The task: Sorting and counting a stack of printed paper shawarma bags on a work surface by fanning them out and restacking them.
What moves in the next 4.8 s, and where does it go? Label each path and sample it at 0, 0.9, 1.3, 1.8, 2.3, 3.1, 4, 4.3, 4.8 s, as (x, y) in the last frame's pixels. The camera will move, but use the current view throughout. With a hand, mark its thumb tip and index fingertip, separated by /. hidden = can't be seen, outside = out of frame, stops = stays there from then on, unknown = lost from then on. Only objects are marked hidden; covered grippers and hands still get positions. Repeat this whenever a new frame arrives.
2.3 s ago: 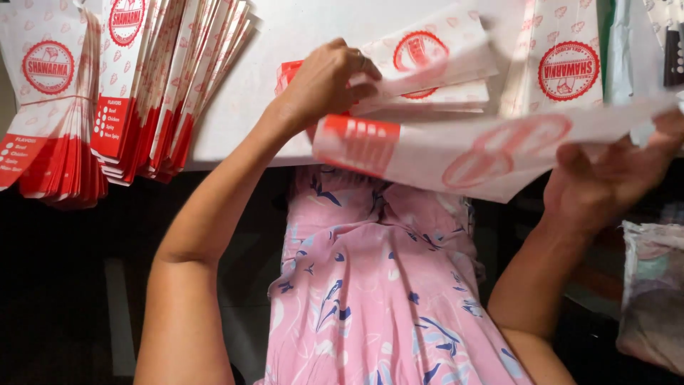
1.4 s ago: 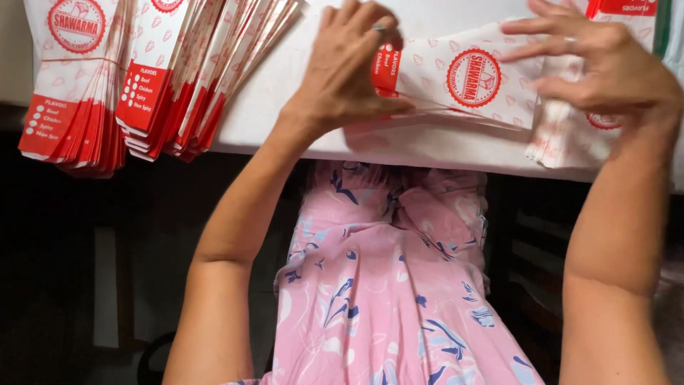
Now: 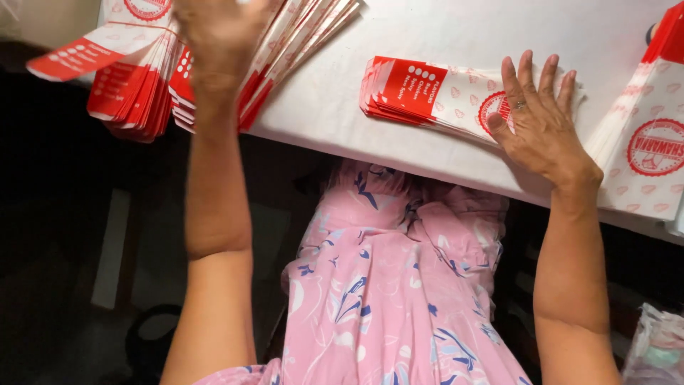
bunch of red and white shawarma bags: hidden (446, 51) (508, 149) (528, 275) (508, 192) (510, 201) (500, 204) (526, 181) (494, 258)
red and white shawarma bag: hidden hidden hidden (522, 81) (506, 94) (506, 94) hidden hidden hidden
red and white shawarma bag: hidden hidden hidden hidden hidden (525, 157) (502, 93) stops
left hand: (292, 15)/outside (387, 56)/(378, 71) (466, 119)/(453, 116) (488, 27)/(493, 31) (490, 159)/(464, 154) (479, 155)/(466, 143) (479, 182)/(476, 181) (473, 179)/(474, 172) (492, 102)/(484, 93)
right hand: (486, 118)/(506, 59) (673, 127)/outside (567, 158)/(621, 135) (664, 313)/(612, 269) (567, 185)/(592, 202) (562, 215)/(570, 224) (554, 198)/(580, 206) (565, 218)/(648, 208) (622, 236)/(610, 244)

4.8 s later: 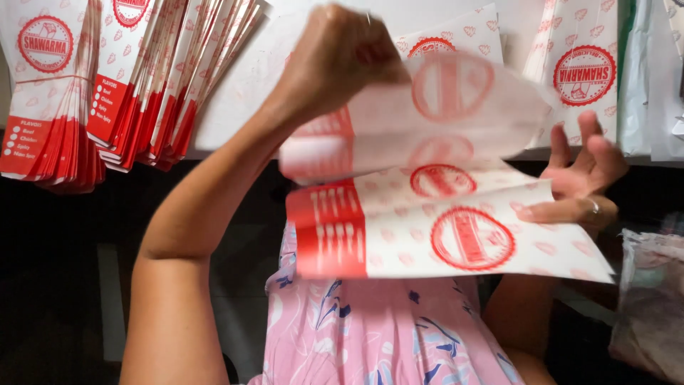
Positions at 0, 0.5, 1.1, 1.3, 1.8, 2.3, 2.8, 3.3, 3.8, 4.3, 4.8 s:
bunch of red and white shawarma bags: (449, 230) (456, 206) (455, 160) (450, 162) (479, 250) (445, 189) (452, 164) (469, 240) (448, 193) (459, 161) (453, 163)
red and white shawarma bag: (422, 118) (409, 75) (403, 76) (403, 76) hidden hidden hidden hidden hidden hidden hidden
red and white shawarma bag: hidden hidden hidden hidden (429, 77) (411, 76) (411, 76) hidden hidden hidden hidden
red and white shawarma bag: hidden hidden hidden hidden hidden hidden hidden (430, 90) (414, 83) (403, 79) hidden
left hand: (404, 80)/(393, 73) (406, 92)/(393, 81) (409, 164)/(405, 160) (411, 169)/(406, 159) (391, 30)/(386, 23) (425, 130)/(380, 126) (408, 168)/(405, 165) (390, 52)/(378, 52) (420, 113)/(372, 109) (410, 165)/(404, 160) (411, 165)/(402, 155)
right hand: (556, 180)/(551, 190) (536, 188)/(526, 186) (509, 173)/(575, 147) (502, 179)/(551, 156) (586, 248)/(545, 221) (505, 175)/(523, 165) (509, 177)/(577, 154) (575, 222)/(549, 230) (513, 171)/(529, 167) (513, 175)/(582, 152) (510, 183)/(582, 159)

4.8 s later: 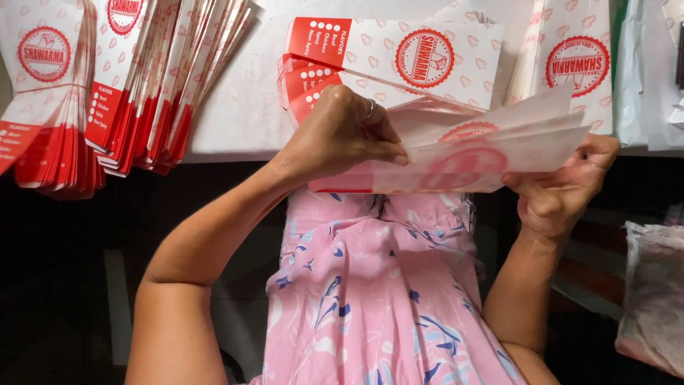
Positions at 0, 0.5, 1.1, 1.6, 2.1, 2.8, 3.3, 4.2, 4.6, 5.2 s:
bunch of red and white shawarma bags: (449, 158) (468, 248) (472, 236) (455, 205) (444, 165) (449, 219) (443, 189) (482, 172) (521, 186) (405, 94)
red and white shawarma bag: hidden (425, 90) (409, 59) (406, 68) (404, 68) hidden hidden hidden hidden hidden
red and white shawarma bag: hidden hidden hidden hidden hidden (425, 89) (406, 79) hidden hidden hidden
red and white shawarma bag: hidden hidden hidden hidden hidden hidden hidden (440, 73) (402, 79) hidden
left hand: (406, 161)/(397, 152) (389, 58)/(378, 54) (399, 131)/(390, 31) (368, 135)/(394, 25) (407, 160)/(402, 162) (388, 63)/(380, 61) (417, 128)/(393, 119) (382, 75)/(376, 74) (386, 93)/(383, 89) (320, 65)/(309, 47)
right hand: (508, 177)/(580, 151) (558, 215)/(559, 221) (581, 220)/(537, 202) (524, 186)/(526, 182) (500, 166)/(543, 144) (572, 203)/(571, 186) (503, 173)/(521, 166) (582, 215)/(660, 141) (645, 193)/(633, 169) (530, 72)/(474, 65)

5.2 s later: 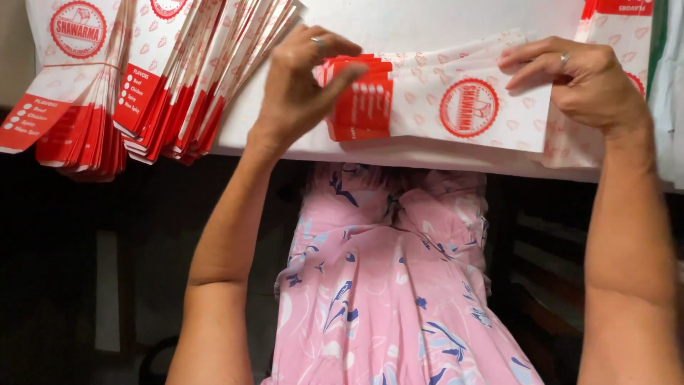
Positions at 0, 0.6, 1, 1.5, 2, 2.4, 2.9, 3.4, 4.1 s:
bunch of red and white shawarma bags: (444, 107) (449, 95) (433, 90) (433, 90) (433, 90) (433, 90) (433, 90) (433, 90) hidden
bunch of red and white shawarma bags: hidden hidden hidden hidden hidden hidden (150, 48) (439, 96) (473, 144)
left hand: (369, 70)/(359, 51) (382, 120)/(403, 58) (402, 140)/(423, 38) (404, 133)/(429, 44) (425, 123)/(417, 63) (239, 23)/(198, 27) (133, 17)/(136, 58) (342, 103)/(321, 98) (410, 110)/(379, 112)
right hand: (567, 97)/(513, 85) (569, 64)/(528, 53) (477, 148)/(463, 28) (447, 145)/(437, 42) (441, 111)/(444, 59) (445, 112)/(465, 46) (467, 113)/(480, 46) (582, 161)/(680, 7) (558, 192)/(572, 199)

